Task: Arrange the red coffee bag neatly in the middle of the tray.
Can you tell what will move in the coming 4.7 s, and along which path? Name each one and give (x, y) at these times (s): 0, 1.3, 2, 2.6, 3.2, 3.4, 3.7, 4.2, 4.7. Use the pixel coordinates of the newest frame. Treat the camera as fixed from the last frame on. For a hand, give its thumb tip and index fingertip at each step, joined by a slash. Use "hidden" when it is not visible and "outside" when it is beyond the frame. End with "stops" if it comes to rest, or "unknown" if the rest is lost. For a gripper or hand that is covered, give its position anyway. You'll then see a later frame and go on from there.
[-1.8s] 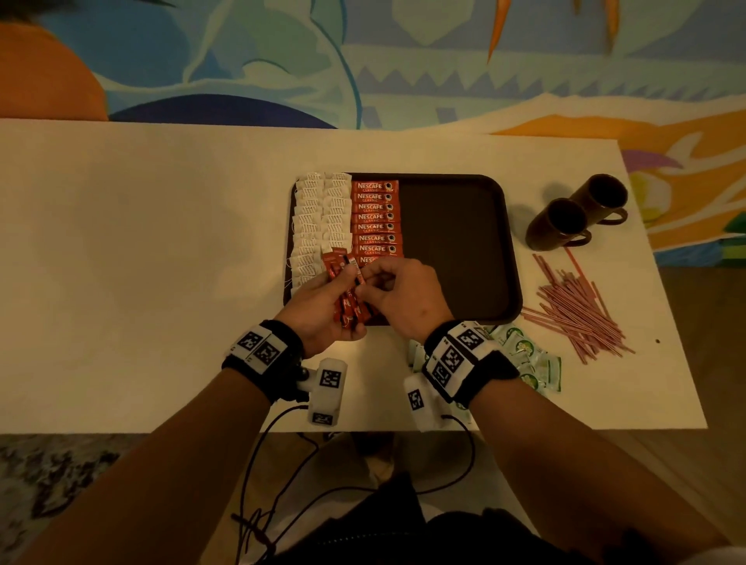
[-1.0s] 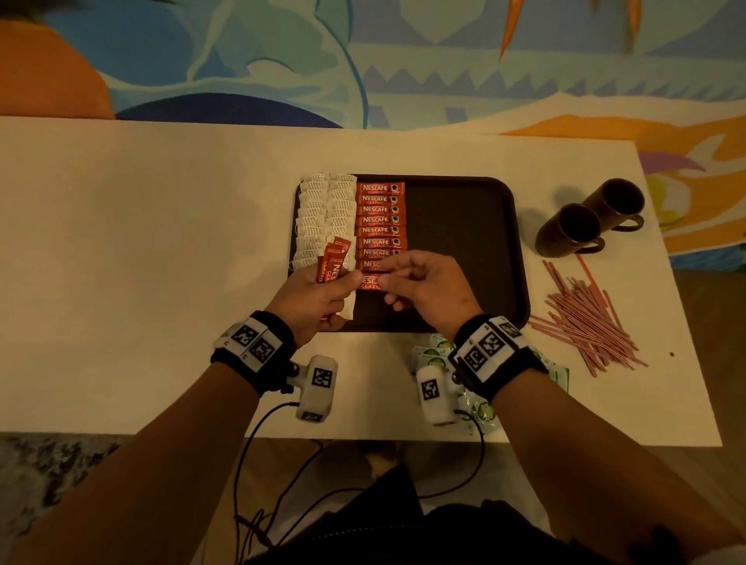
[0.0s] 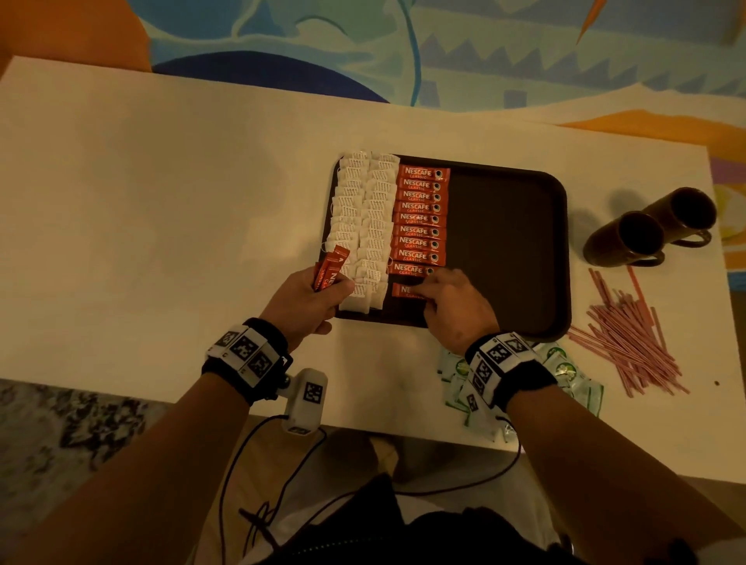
bunch of red coffee sachets: (330, 268) (347, 273) (353, 263) (360, 267) (324, 268) (323, 271) (333, 271) (357, 288) (358, 281)
red Nescafe sachet: hidden hidden (429, 290) (416, 290) (404, 302) (406, 294) (405, 293) hidden hidden
left hand: (352, 281)/(352, 284) (366, 286)/(364, 291) (381, 277)/(381, 282) (391, 287)/(383, 293) (351, 278)/(353, 282) (349, 281)/(351, 286) (357, 285)/(360, 289) (379, 302)/(386, 297) (389, 295)/(393, 292)
right hand: (429, 303)/(412, 286) (409, 277)/(403, 253) (436, 252)/(426, 243) (437, 298)/(439, 290) (415, 315)/(403, 297) (419, 312)/(405, 291) (416, 311)/(403, 291) (403, 292)/(398, 272) (422, 271)/(424, 251)

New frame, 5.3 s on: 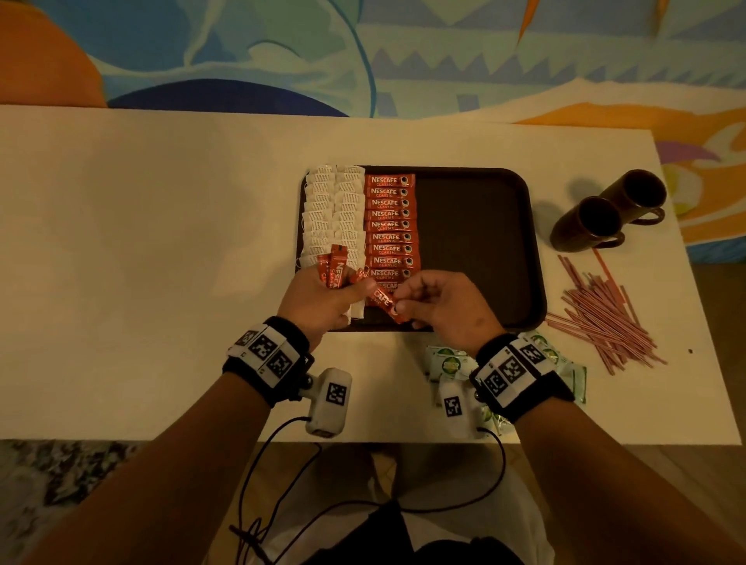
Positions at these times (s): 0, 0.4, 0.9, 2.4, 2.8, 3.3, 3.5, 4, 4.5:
bunch of red coffee sachets: (333, 268) (309, 280) (322, 277) (315, 270) (316, 273) (354, 286) (330, 279) (331, 266) (319, 274)
red Nescafe sachet: (382, 298) (389, 317) (383, 313) (390, 315) stops
red Nescafe sachet: hidden hidden hidden hidden hidden (369, 294) (388, 282) (387, 286) (396, 299)
left hand: (372, 282)/(363, 286) (342, 295)/(336, 304) (338, 295)/(343, 293) (338, 277)/(341, 284) (337, 281)/(339, 292) (372, 298)/(383, 297) (346, 288)/(358, 292) (361, 277)/(360, 286) (343, 280)/(348, 292)
right hand: (397, 307)/(398, 297) (411, 309)/(407, 303) (398, 310)/(397, 305) (415, 282)/(421, 278) (416, 277)/(428, 274) (382, 278)/(382, 275) (398, 267)/(397, 265) (405, 291)/(404, 283) (419, 293)/(426, 285)

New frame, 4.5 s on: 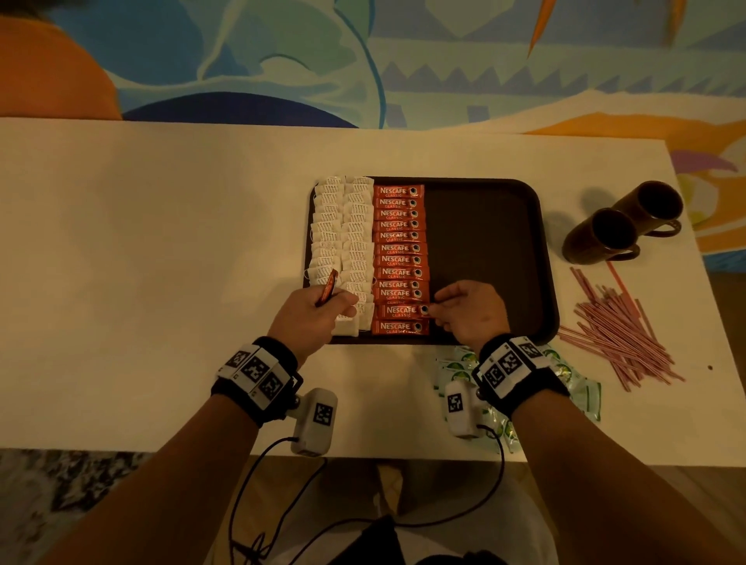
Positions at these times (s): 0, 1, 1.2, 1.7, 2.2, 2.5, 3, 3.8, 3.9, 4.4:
red Nescafe sachet: hidden (384, 312) (390, 303) (412, 308) (407, 331) (396, 323) (400, 324) (400, 317) stops
left hand: (352, 292)/(356, 305) (386, 315)/(399, 321) (386, 308)/(393, 302) (396, 323)/(396, 326) (391, 309)/(385, 308) (373, 308)/(369, 311) (347, 309)/(349, 310) (340, 314)/(342, 314) (339, 313)/(342, 313) (357, 322)/(360, 322)
right hand: (428, 306)/(435, 298) (374, 284)/(382, 296) (397, 297)/(401, 289) (428, 294)/(420, 287) (400, 315)/(398, 313) (417, 332)/(416, 322) (423, 317)/(430, 309) (428, 316)/(431, 309) (425, 316)/(432, 308) (484, 319)/(491, 313)

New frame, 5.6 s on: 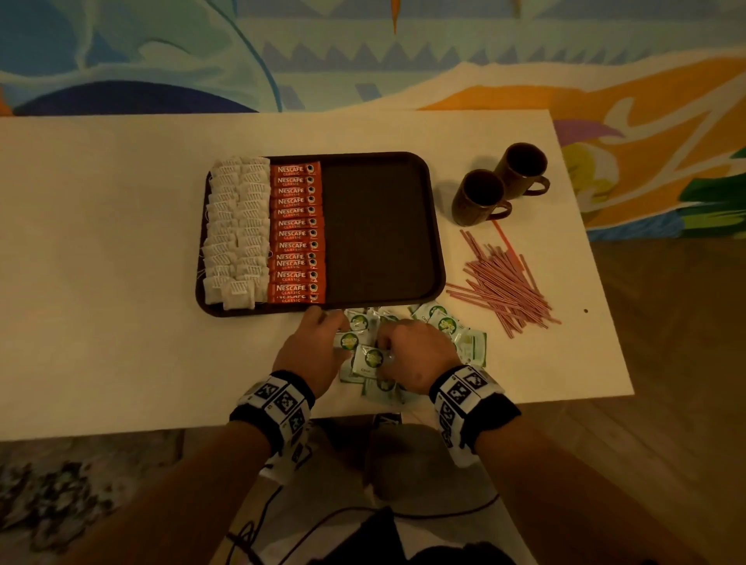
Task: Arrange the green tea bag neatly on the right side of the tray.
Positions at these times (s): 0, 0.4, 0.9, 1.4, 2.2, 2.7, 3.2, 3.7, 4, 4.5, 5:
green tea bag: (346, 341) (353, 340) (349, 268) (353, 235) (341, 182) (339, 180) (338, 178) stops
green tea bag: (371, 359) (386, 335) (395, 259) (384, 252) (373, 176) stops
left hand: (350, 352)/(346, 329) (348, 341)/(342, 336) (348, 261)/(341, 255) (338, 255)/(350, 242) (339, 203)/(339, 191) (338, 203)/(335, 186) (346, 204)/(345, 183) (344, 207)/(344, 188) (346, 280)/(345, 281) (370, 342)/(377, 310) (370, 329)/(369, 312)
right hand: (379, 365)/(381, 346) (386, 348)/(396, 336) (393, 254)/(402, 243) (395, 257)/(377, 255) (379, 208)/(363, 178) (374, 204)/(361, 179) (374, 210)/(367, 181) (382, 200)/(376, 176) (393, 275)/(391, 273) (396, 333)/(400, 316) (394, 333)/(401, 311)

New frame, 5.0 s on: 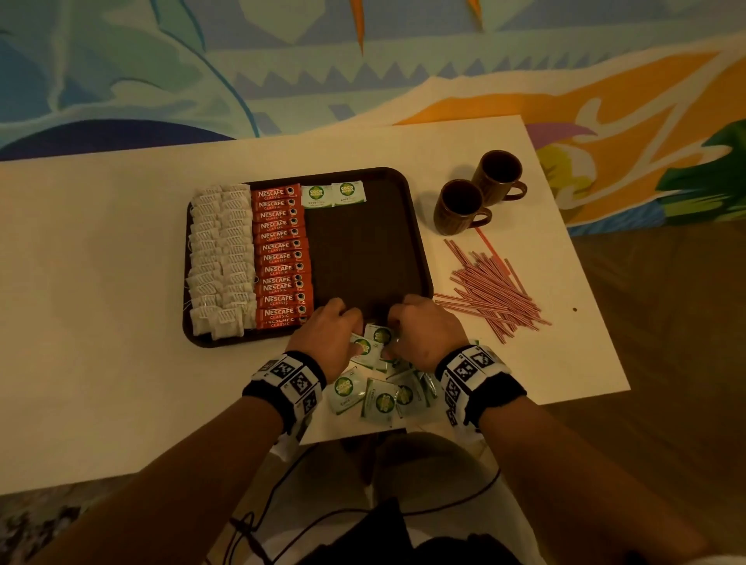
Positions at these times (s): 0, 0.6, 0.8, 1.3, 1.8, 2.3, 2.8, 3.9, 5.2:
green tea bag: (362, 348) (341, 286) (335, 263) (335, 242) (334, 237) (323, 208) stops
green tea bag: (381, 337) (385, 283) (374, 264) (366, 241) (364, 234) (355, 206) stops
green tea bag: hidden (305, 360) (305, 360) (305, 360) (305, 360) (305, 360) (305, 360) hidden (321, 244)
green tea bag: hidden (381, 336) (381, 336) (381, 336) (381, 336) (381, 336) (381, 336) (381, 337) (363, 240)
left hand: (361, 346)/(359, 330) (336, 287)/(331, 279) (332, 260)/(327, 251) (332, 275)/(340, 256) (328, 235)/(326, 222) (317, 209)/(312, 195) (317, 207)/(314, 195) (347, 340)/(335, 333) (307, 239)/(316, 234)
right hand: (385, 348)/(391, 325) (388, 281)/(393, 273) (374, 260)/(380, 250) (372, 261)/(363, 249) (364, 233)/(368, 214) (353, 205)/(359, 192) (352, 204)/(357, 188) (384, 333)/(391, 326) (369, 234)/(370, 228)

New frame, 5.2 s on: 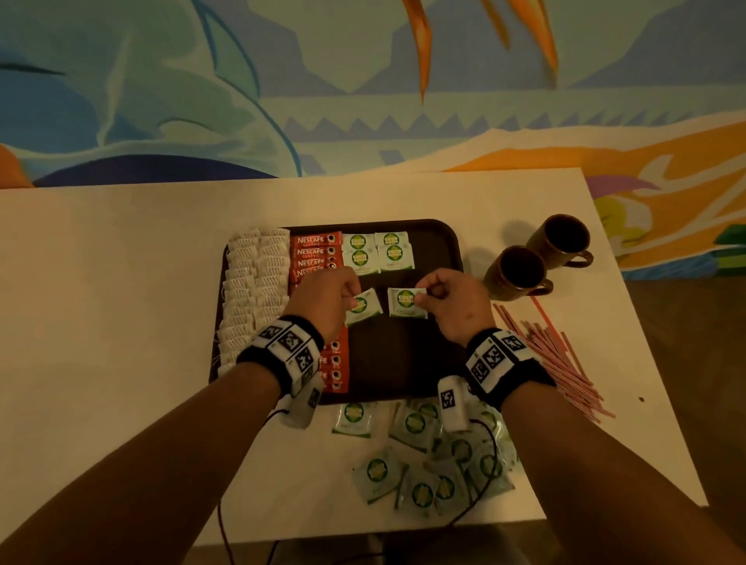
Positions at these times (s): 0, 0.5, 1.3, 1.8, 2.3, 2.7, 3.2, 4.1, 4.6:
green tea bag: (362, 306) (366, 273) stops
green tea bag: (407, 302) (403, 273) (398, 271) stops
green tea bag: (353, 417) (353, 417) (353, 417) (353, 417) (353, 417) (353, 417) (361, 419) (372, 340) (369, 288)
green tea bag: (414, 425) (414, 425) (414, 425) (414, 425) (414, 425) (414, 425) (413, 427) (423, 328) (404, 285)
left hand: (348, 301)/(358, 296) (347, 262)/(363, 260) (353, 260)/(356, 255) (310, 290)/(311, 274) (315, 282)/(318, 267) (364, 351)/(363, 344) (360, 422)/(362, 410) (366, 335)/(369, 335) (363, 280)/(366, 277)
right hand: (415, 298)/(418, 293) (410, 263)/(415, 254) (405, 258)/(417, 251) (406, 257)/(416, 253) (424, 278)/(432, 269) (436, 359)/(441, 359) (416, 435)/(419, 416) (424, 327)/(423, 319) (406, 282)/(414, 272)

